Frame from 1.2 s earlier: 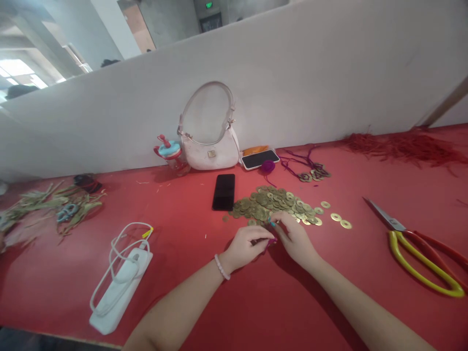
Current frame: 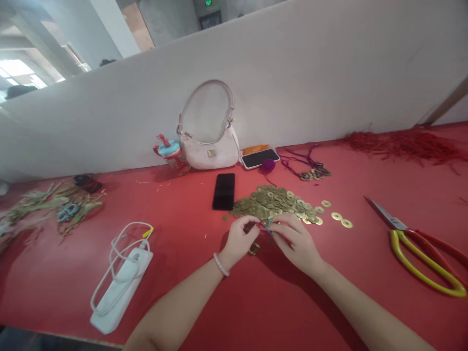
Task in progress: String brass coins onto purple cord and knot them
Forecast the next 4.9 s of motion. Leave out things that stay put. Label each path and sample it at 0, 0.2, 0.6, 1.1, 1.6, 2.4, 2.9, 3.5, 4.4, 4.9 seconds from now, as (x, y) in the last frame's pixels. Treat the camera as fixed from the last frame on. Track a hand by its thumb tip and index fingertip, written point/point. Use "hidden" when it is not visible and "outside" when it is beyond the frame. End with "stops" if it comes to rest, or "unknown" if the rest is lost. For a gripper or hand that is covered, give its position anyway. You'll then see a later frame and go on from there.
left hand: (258, 226)/(261, 224) (256, 222)/(258, 220) (260, 226)/(263, 224) (267, 231)/(268, 231) (265, 230)/(267, 225) (273, 236)/(274, 238) (266, 230)/(270, 232) (257, 221)/(260, 219) stops
right hand: (275, 230)/(267, 231) (273, 234)/(266, 233) (273, 241)/(263, 240) (275, 226)/(271, 226) (272, 227)/(268, 230) (276, 226)/(269, 226) (267, 235)/(270, 237) (274, 232)/(274, 237) (270, 243)/(260, 243) (268, 242)/(259, 243)

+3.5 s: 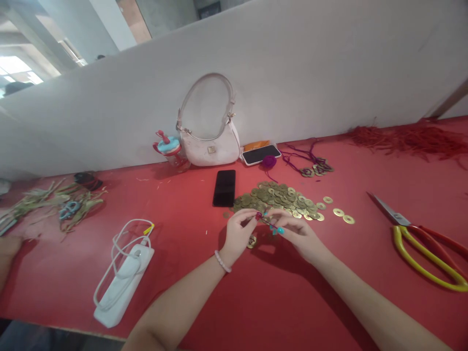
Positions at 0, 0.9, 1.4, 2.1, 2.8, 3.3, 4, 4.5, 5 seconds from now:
purple cord strung with brass coins: (261, 224) (260, 225) (259, 225) (265, 228) (267, 227) (275, 239) (268, 231) (266, 229) (263, 227)
left hand: (258, 218)/(261, 215) (256, 216)/(260, 214) (254, 218)/(260, 215) (262, 222)/(267, 221) (265, 223)/(269, 224) (276, 242)/(278, 243) (267, 229)/(270, 230) (267, 228)/(270, 228) (263, 223)/(267, 223)
right hand: (275, 228)/(275, 233) (271, 239)/(261, 240) (269, 238)/(260, 239) (268, 227)/(268, 216) (274, 219)/(274, 218) (284, 211)/(284, 212) (288, 209)/(287, 212) (279, 222)/(273, 216) (275, 228)/(268, 219)

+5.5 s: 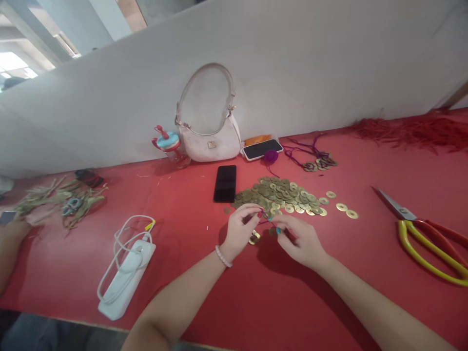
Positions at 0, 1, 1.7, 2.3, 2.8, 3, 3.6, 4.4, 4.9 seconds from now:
purple cord strung with brass coins: (262, 222) (267, 224) (274, 233) (271, 229) (266, 225) (263, 222) (260, 220) (267, 223) (267, 222)
left hand: (259, 214)/(264, 212) (267, 218)/(269, 220) (274, 231)/(281, 234) (271, 228)/(274, 228) (267, 221)/(268, 220) (262, 216)/(263, 215) (259, 214)/(261, 211) (266, 221)/(272, 218) (267, 221)/(270, 213)
right hand: (283, 230)/(271, 222) (278, 216)/(273, 217) (280, 216)/(274, 216) (280, 214)/(276, 213) (275, 224)/(273, 225) (277, 222)/(272, 223) (274, 231)/(264, 231) (277, 218)/(273, 219) (276, 218)/(268, 218)

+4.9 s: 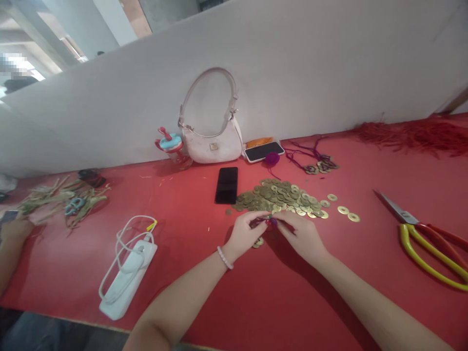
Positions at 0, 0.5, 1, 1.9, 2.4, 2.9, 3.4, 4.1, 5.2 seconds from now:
left hand: (268, 223)/(272, 215) (265, 223)/(270, 215) (266, 220)/(270, 216) (267, 222)/(271, 219) (268, 224)/(273, 223) (274, 228)/(277, 230) (265, 218)/(270, 217) (257, 214)/(262, 210) (268, 222)/(276, 222)
right hand: (277, 220)/(269, 220) (277, 224)/(267, 219) (278, 224)/(267, 221) (276, 223)/(272, 221) (277, 221)/(271, 222) (278, 220)/(273, 220) (266, 238)/(263, 243) (285, 234)/(274, 231) (270, 226)/(265, 213)

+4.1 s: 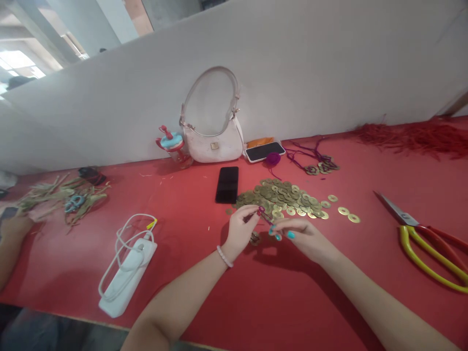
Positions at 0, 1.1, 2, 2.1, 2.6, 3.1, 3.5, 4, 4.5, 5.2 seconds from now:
purple cord strung with brass coins: (263, 219) (271, 227) (280, 233) (277, 231) (269, 226) (264, 221) (266, 224) (269, 226) (273, 230) (276, 237)
left hand: (258, 214)/(262, 210) (269, 222)/(276, 222) (277, 235)/(284, 234) (275, 231)/(281, 231) (270, 222)/(274, 221) (261, 213)/(263, 208) (266, 218)/(269, 216) (271, 222)/(273, 222) (274, 227)/(277, 228) (277, 235)/(283, 236)
right hand: (285, 234)/(275, 231) (271, 225)/(265, 213) (302, 199)/(296, 202) (300, 200)/(295, 203) (280, 215)/(275, 207) (285, 232)/(274, 220) (282, 224)/(273, 216) (279, 220)/(274, 221) stops

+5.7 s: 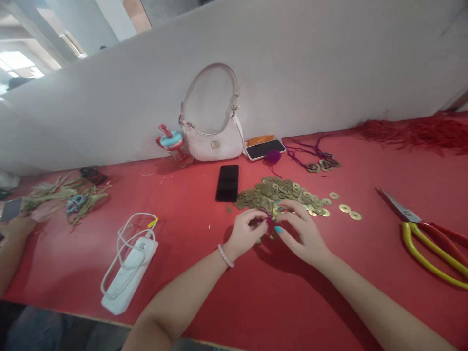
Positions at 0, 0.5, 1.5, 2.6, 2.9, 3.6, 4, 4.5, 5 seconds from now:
left hand: (266, 222)/(269, 221) (265, 225)/(271, 221) (266, 224)/(272, 226) (265, 222)/(271, 218) (266, 222)/(270, 217) (263, 218)/(267, 209) (264, 217)/(268, 213) (266, 217)/(270, 215) (268, 222)/(272, 221)
right hand: (280, 226)/(276, 224) (283, 229)/(280, 231) (278, 228)/(268, 228) (277, 217)/(272, 220) (277, 218)/(268, 218) (278, 221)/(265, 214) (277, 223)/(266, 215) (278, 223)/(269, 214) (280, 215)/(273, 216)

